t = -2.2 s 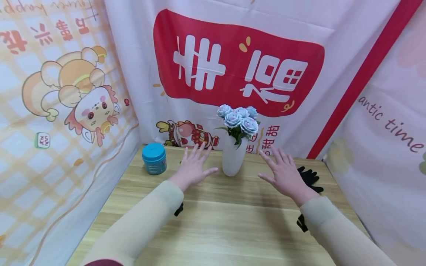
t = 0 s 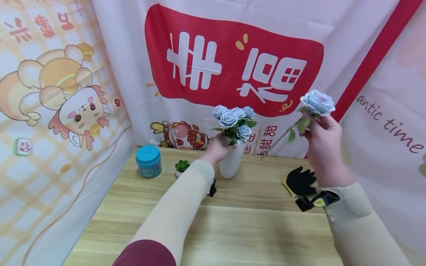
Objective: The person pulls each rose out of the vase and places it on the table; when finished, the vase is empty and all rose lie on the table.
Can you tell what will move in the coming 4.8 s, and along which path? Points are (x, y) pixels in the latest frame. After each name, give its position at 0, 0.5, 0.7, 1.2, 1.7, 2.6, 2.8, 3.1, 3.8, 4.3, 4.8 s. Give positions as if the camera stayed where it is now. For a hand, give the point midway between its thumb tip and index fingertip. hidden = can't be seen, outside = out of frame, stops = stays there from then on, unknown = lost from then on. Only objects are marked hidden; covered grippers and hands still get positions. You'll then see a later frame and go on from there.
light blue rose: (317, 104) (290, 175) (286, 184) (283, 190) (275, 189) stops
light blue rose: (229, 118) (229, 118) (229, 118) (229, 118) (229, 118) (232, 123) (236, 113) (249, 83) (275, 120) (254, 162) (257, 183)
right hand: (302, 109) (285, 183) (283, 194) (280, 199) (275, 169) (227, 129) (228, 117) (237, 90) (263, 132) (248, 175) (254, 192)

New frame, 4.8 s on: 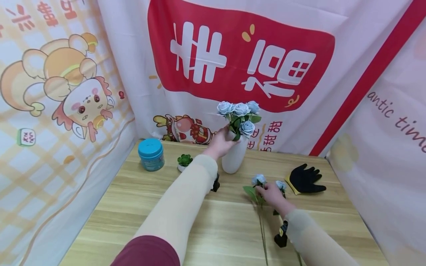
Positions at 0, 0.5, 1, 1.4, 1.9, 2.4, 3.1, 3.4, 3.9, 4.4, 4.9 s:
light blue rose: (248, 128) (248, 128) (248, 128) (248, 128) (247, 126) (261, 99) (286, 103) (271, 141) (248, 176) (239, 185) (239, 185)
right hand: (257, 189) (258, 193) (258, 161) (244, 134) (243, 127) (254, 99) (278, 104) (264, 142) (243, 178) (246, 185) (241, 146)

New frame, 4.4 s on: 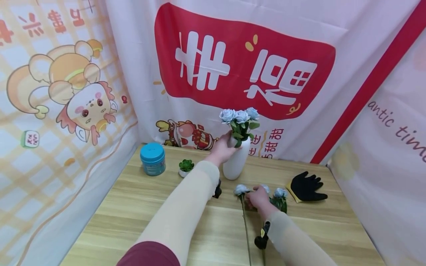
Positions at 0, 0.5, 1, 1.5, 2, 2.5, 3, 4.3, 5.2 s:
light blue rose: (228, 116) (228, 116) (228, 116) (233, 123) (268, 77) (289, 95) (240, 176) (229, 192) (229, 192)
right hand: (247, 191) (243, 151) (225, 134) (229, 127) (258, 84) (272, 106) (236, 187) (243, 159) (237, 140)

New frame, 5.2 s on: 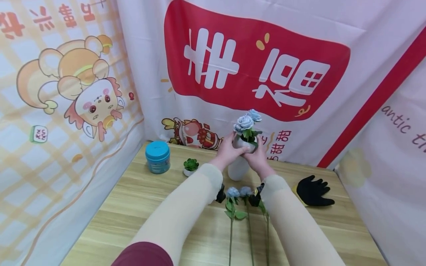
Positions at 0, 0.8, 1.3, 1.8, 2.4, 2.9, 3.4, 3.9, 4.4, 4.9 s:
light blue rose: (245, 123) (248, 123) (256, 119) (265, 77) (226, 86) (225, 160) (218, 188) stops
light blue rose: (238, 128) (238, 128) (238, 128) (238, 128) (238, 128) (238, 128) (238, 128) (238, 128) (238, 128) (251, 134)
left hand: (239, 138) (245, 138) (249, 134) (259, 99) (223, 112) (217, 179) (209, 203) (210, 186) (235, 141) (241, 136)

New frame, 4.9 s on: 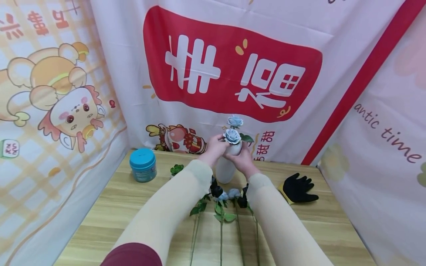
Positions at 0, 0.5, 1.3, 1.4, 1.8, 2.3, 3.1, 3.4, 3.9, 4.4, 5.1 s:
light blue rose: (232, 137) (236, 111) (195, 102) (191, 116) (184, 165) (183, 188) hidden hidden hidden hidden (185, 190)
light blue rose: (235, 121) (235, 121) (235, 121) (235, 121) (235, 121) (235, 121) (235, 121) (235, 121) (236, 136) (238, 112) (192, 80)
left hand: (226, 139) (231, 115) (194, 110) (189, 123) (182, 172) (178, 194) (196, 167) (218, 145) (230, 138) (233, 116) (189, 92)

